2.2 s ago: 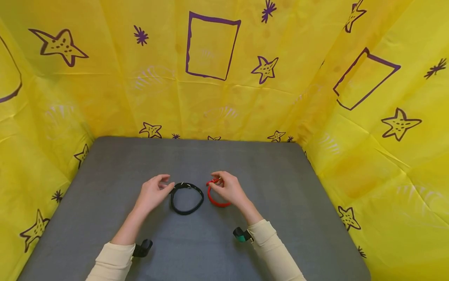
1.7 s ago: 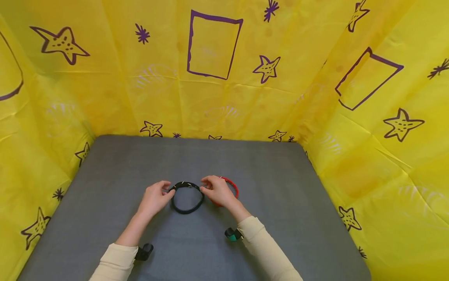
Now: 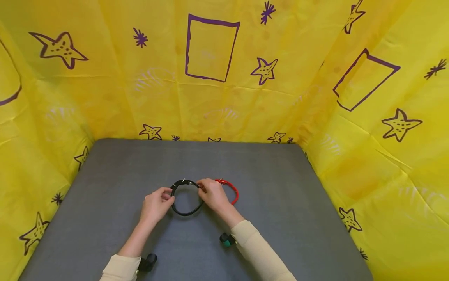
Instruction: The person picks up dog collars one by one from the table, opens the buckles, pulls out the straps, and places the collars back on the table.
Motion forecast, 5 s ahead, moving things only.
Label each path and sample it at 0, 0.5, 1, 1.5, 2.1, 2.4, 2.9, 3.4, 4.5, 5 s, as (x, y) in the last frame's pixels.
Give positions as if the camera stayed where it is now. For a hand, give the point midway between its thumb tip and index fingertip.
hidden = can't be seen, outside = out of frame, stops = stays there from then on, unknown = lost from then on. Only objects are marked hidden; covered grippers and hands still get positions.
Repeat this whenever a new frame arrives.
black dog collar: (187, 197) (190, 192) (195, 192) (199, 198) (200, 198) (201, 197) (202, 200) (201, 202) stops
left hand: (168, 195) (171, 191) (177, 190) (181, 194) (185, 196) (189, 197) (193, 201) (193, 202) (198, 202) (197, 201)
right hand: (195, 188) (200, 184) (206, 185) (209, 188) (212, 191) (209, 190) (201, 196) stops

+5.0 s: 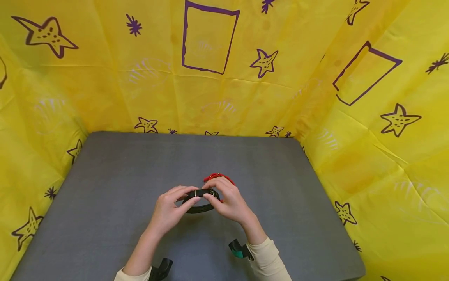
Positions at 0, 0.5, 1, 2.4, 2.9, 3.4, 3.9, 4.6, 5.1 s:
right hand: (200, 195) (201, 194) (198, 198) (198, 194) (202, 188) (204, 185) (204, 184) (199, 188) (196, 189)

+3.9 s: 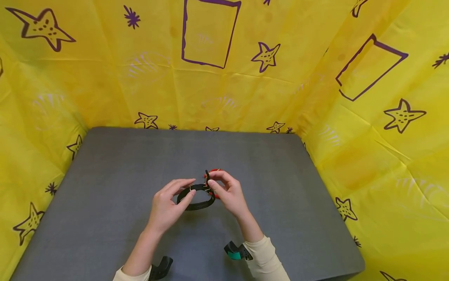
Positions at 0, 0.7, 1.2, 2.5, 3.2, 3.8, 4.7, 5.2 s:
black dog collar: (196, 196) (195, 197) (195, 197) (194, 199) (195, 196) (196, 193) (196, 184) (198, 182)
left hand: (191, 189) (195, 191) (195, 193) (194, 194) (195, 190) (197, 188) (197, 179) (195, 177)
right hand: (205, 181) (200, 185) (196, 186) (196, 185) (199, 180) (198, 185) (201, 175) (200, 178)

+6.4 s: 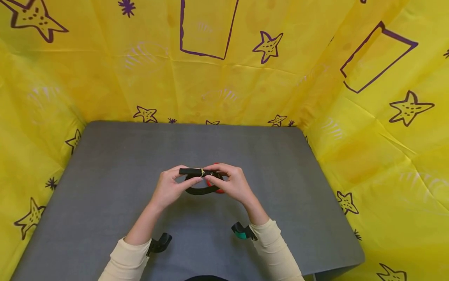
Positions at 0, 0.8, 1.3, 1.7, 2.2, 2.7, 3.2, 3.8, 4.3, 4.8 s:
black dog collar: (204, 181) (201, 183) (201, 185) (200, 186) (200, 186) (200, 196) (202, 187) (204, 174) (203, 169) (201, 159)
left hand: (196, 179) (193, 180) (193, 179) (191, 177) (189, 175) (180, 172) (162, 166) (150, 162) (146, 163) (148, 155)
right hand: (203, 176) (204, 177) (202, 179) (204, 178) (208, 175) (219, 169) (235, 159) (250, 152) (252, 152) (244, 150)

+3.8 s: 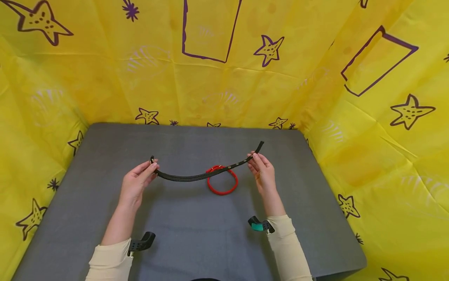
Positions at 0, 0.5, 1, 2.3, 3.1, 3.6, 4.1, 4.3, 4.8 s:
black dog collar: (205, 176) (204, 171) (202, 161) (205, 157) stops
left hand: (152, 164) (148, 164) (149, 156) (157, 152) (157, 151) (154, 151) (160, 152) (166, 154) (181, 160)
right hand: (251, 154) (253, 154) (245, 152) (242, 153) (243, 153) (245, 154) (245, 155) (244, 156) (239, 159)

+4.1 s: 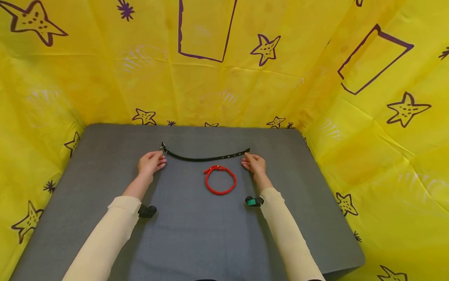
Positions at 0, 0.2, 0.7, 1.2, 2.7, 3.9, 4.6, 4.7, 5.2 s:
red dog collar: (220, 180) (220, 180) (220, 180) (220, 180) (221, 180) (210, 178) (205, 181) (204, 182) (201, 186)
left hand: (158, 153) (163, 154) (178, 161) (193, 170) (205, 177) (192, 176) (186, 179) (185, 181) (182, 186)
right hand: (243, 155) (242, 155) (237, 159) (233, 166) (228, 174) (222, 171) (219, 176) (218, 177) (215, 179)

